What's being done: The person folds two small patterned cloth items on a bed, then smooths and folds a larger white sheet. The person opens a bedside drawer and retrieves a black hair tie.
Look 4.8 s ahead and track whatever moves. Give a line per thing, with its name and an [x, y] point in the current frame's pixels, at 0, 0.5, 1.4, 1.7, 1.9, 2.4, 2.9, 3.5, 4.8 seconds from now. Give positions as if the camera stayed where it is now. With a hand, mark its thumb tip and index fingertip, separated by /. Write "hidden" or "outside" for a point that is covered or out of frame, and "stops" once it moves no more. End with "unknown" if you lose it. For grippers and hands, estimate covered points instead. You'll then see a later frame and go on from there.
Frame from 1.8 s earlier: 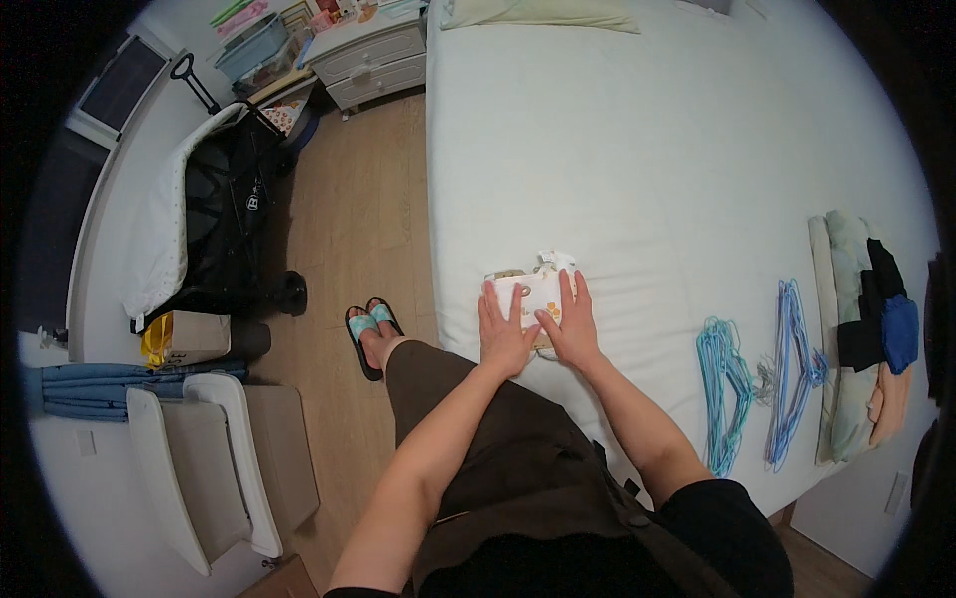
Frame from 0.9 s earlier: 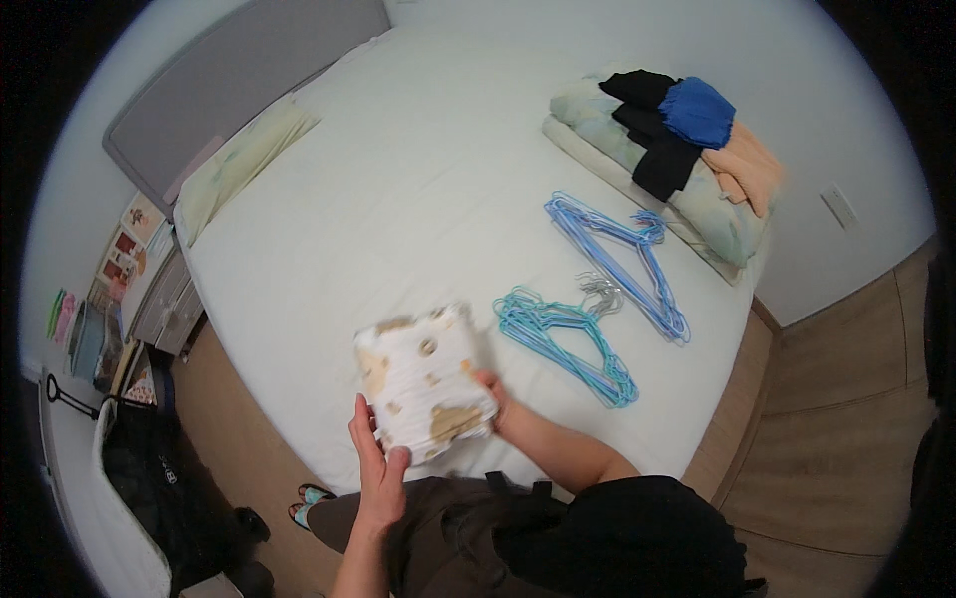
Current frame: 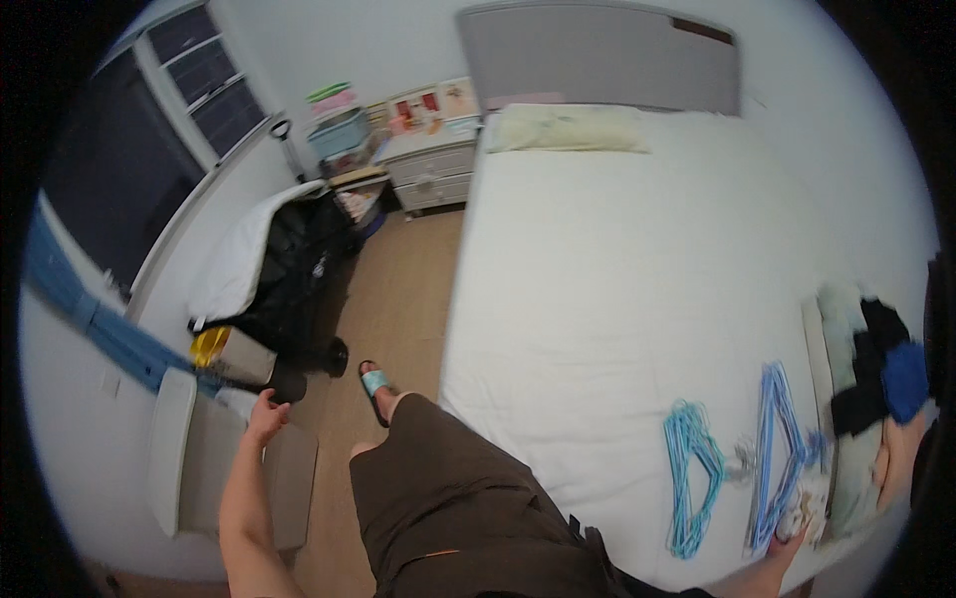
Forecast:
pale yellow leaf-print pillow: [568, 130] [568, 130] [568, 130] [568, 130] [568, 130] [568, 130] [568, 130] [568, 130] [535, 95]
left hand: [286, 407]/[274, 391] [322, 500]/[321, 485] [387, 477]/[383, 471] [376, 499]/[372, 486] [338, 476]/[338, 468] [314, 337]/[315, 328] [379, 254]/[385, 249] [404, 195]/[408, 195] [476, 83]/[490, 87]
right hand: [801, 519]/[795, 514] [780, 406]/[793, 397] [492, 408]/[496, 379] [487, 404]/[491, 377] [490, 398]/[502, 375] [693, 391]/[723, 401] [464, 265]/[470, 252] [605, 247]/[629, 249] [604, 75]/[603, 83]

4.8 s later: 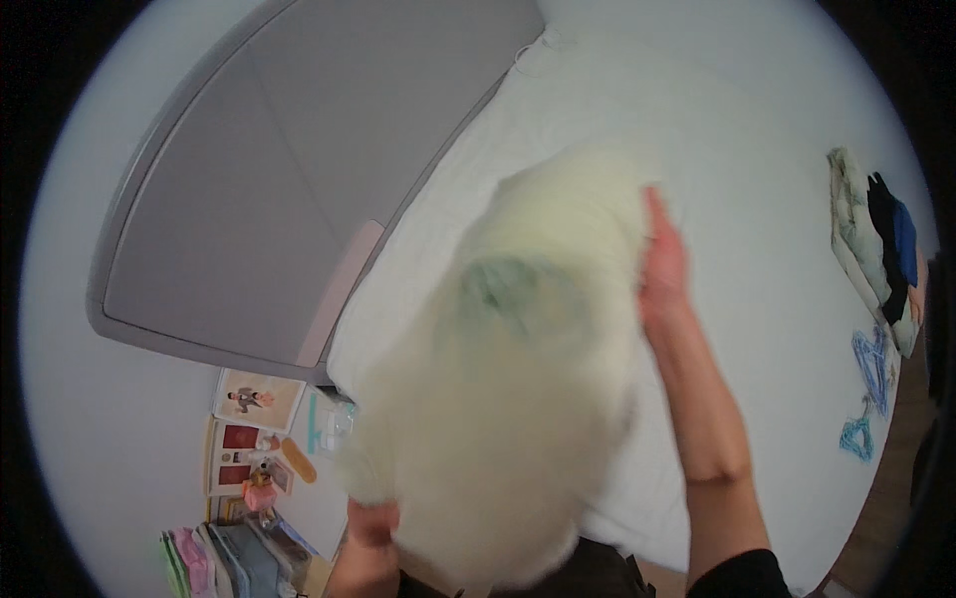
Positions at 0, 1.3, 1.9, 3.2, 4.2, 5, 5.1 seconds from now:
pale yellow leaf-print pillow: [508, 366] [765, 396] stops
left hand: [410, 507]/[398, 446] [411, 344]/[384, 321] [388, 281]/[378, 277] [392, 263]/[389, 261] [433, 262]/[419, 230] stops
right hand: [655, 197]/[613, 196] [670, 333]/[694, 316] [544, 253]/[558, 234] [669, 336]/[699, 326] [553, 191]/[579, 173] [453, 180]/[460, 168] [439, 202]/[445, 190]

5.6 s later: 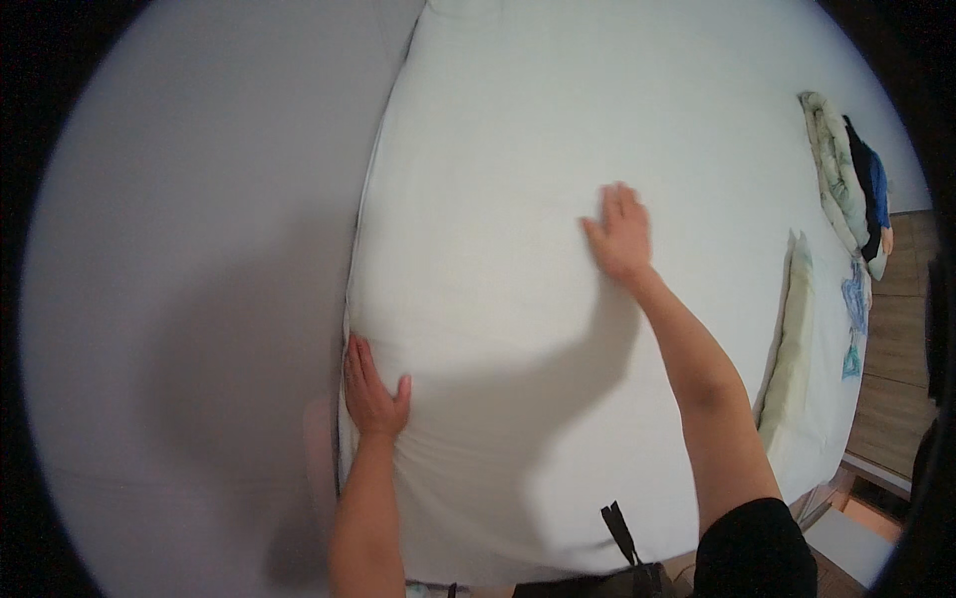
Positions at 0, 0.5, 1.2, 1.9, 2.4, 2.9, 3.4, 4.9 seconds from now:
white charger with cable: outside outside outside outside outside outside outside [564, 325]
left hand: [403, 376]/[360, 340] [420, 366]/[392, 335] [393, 518]/[365, 500] [352, 548]/[345, 551] [482, 469]/[477, 446] [409, 361]/[370, 336] [411, 373]/[374, 342] [401, 376]/[367, 342]
right hand: [588, 218]/[608, 190] [569, 474]/[558, 452] [510, 562]/[487, 548] [521, 558]/[498, 550] [607, 489]/[595, 468] [664, 390]/[669, 357] [453, 178]/[450, 151] [554, 422]/[558, 419]

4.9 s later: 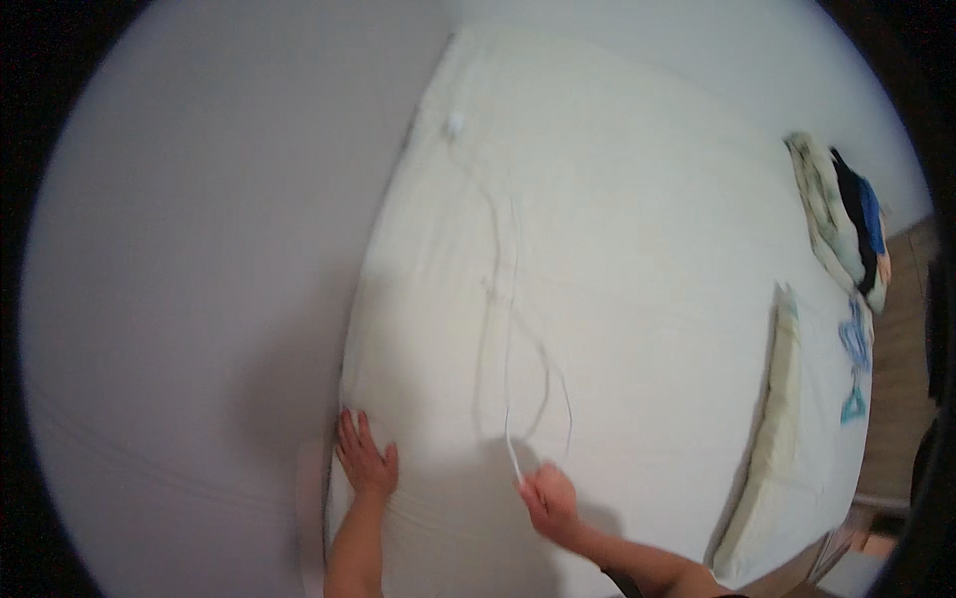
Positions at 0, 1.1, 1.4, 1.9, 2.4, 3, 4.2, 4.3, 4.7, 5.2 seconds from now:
pale yellow leaf-print pillow: [784, 441] [784, 441] [784, 441] [773, 447] [759, 503] [706, 478] [710, 538] [715, 541] outside [724, 595]
white charger with cable: [515, 404] hidden [860, 518] [829, 444] stops
left hand: [389, 446]/[359, 414] outside [747, 518]/[738, 490] [749, 504]/[747, 505] outside/[631, 594] outside outside outside unknown
right hand: [521, 490]/[525, 488] [830, 597]/[830, 591] [877, 484]/[875, 485] [816, 440]/[802, 441] [837, 468]/[825, 447] [740, 474]/[738, 470] [783, 272]/[790, 282] [806, 262]/[812, 273] unknown

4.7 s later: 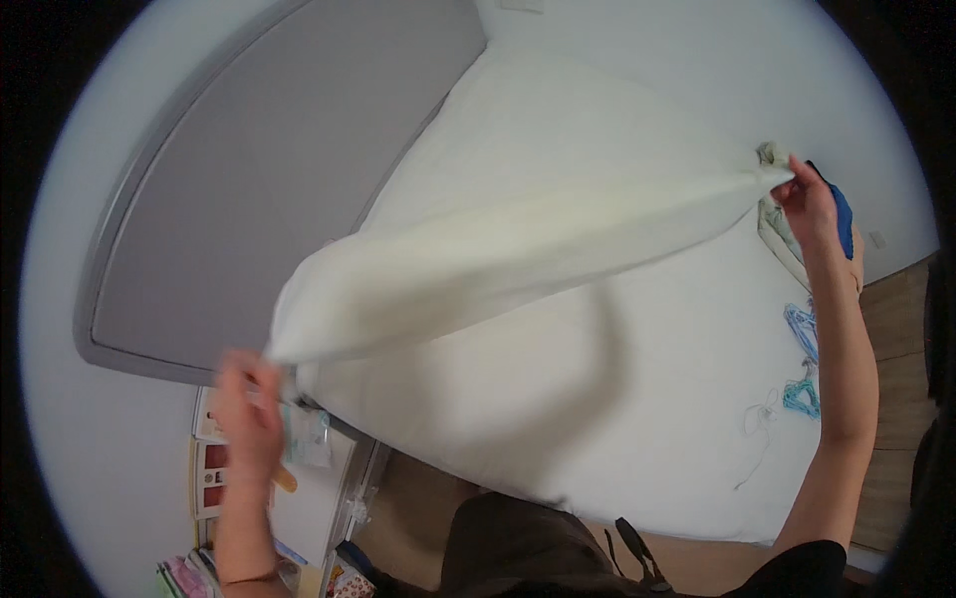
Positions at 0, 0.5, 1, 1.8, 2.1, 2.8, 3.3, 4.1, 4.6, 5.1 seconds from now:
pale yellow leaf-print pillow: [515, 262] [493, 274] [506, 330] [530, 376] [522, 371] [517, 367] [512, 370] [525, 390] stops
left hand: [269, 370]/[265, 378] [228, 204]/[219, 218] [387, 497]/[381, 492] [408, 393]/[399, 378] [395, 373]/[391, 372] [387, 449]/[385, 444] [375, 422]/[377, 415] [349, 474]/[358, 462] [386, 426]/[369, 406] [397, 344]/[392, 341]
right hand: [791, 160]/[787, 171] [744, 93]/[741, 102] [753, 320]/[745, 315] [657, 340]/[680, 331] [660, 330]/[666, 345] [677, 376]/[665, 378] [687, 354]/[680, 350] [729, 409]/[722, 403] [683, 380]/[692, 367] [673, 306]/[673, 303]

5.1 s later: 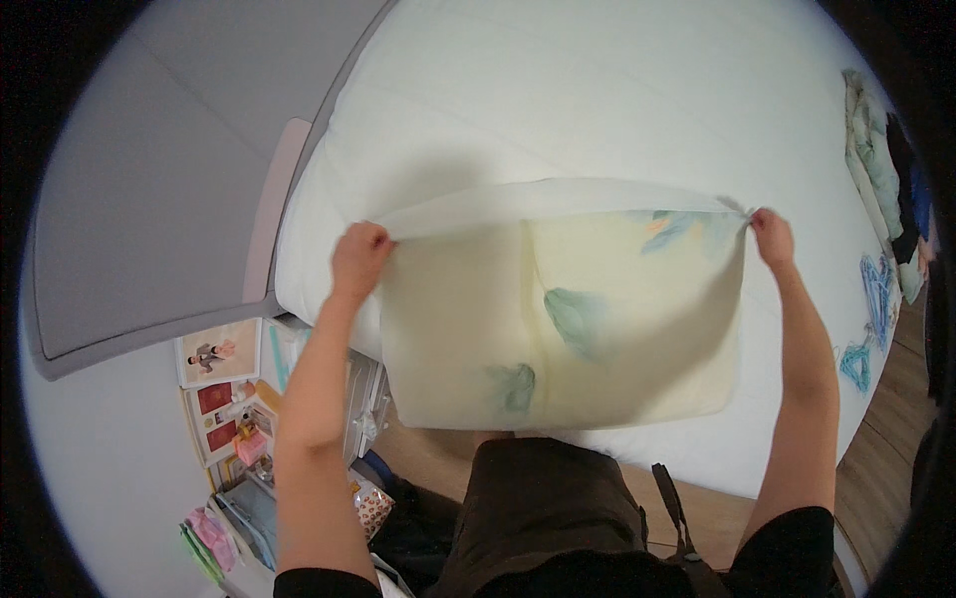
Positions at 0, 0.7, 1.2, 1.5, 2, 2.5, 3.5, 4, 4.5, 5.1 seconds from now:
pale yellow leaf-print pillow: [560, 306] [561, 300] [561, 300] [563, 301] [585, 290] [571, 278] [552, 264] [552, 264] [555, 264] [478, 141]
left hand: [386, 241]/[379, 238] [519, 413]/[533, 371] [418, 395]/[388, 374] [414, 416]/[413, 395] [271, 340]/[287, 340] [149, 265]/[178, 269] [386, 373]/[360, 353] [473, 277]/[450, 235] [405, 278]/[393, 276] [317, 275]/[323, 249]
right hand: [757, 216]/[756, 212] [613, 384]/[617, 343] [721, 376]/[746, 367] [731, 393]/[716, 388] [866, 320]/[849, 310] unknown

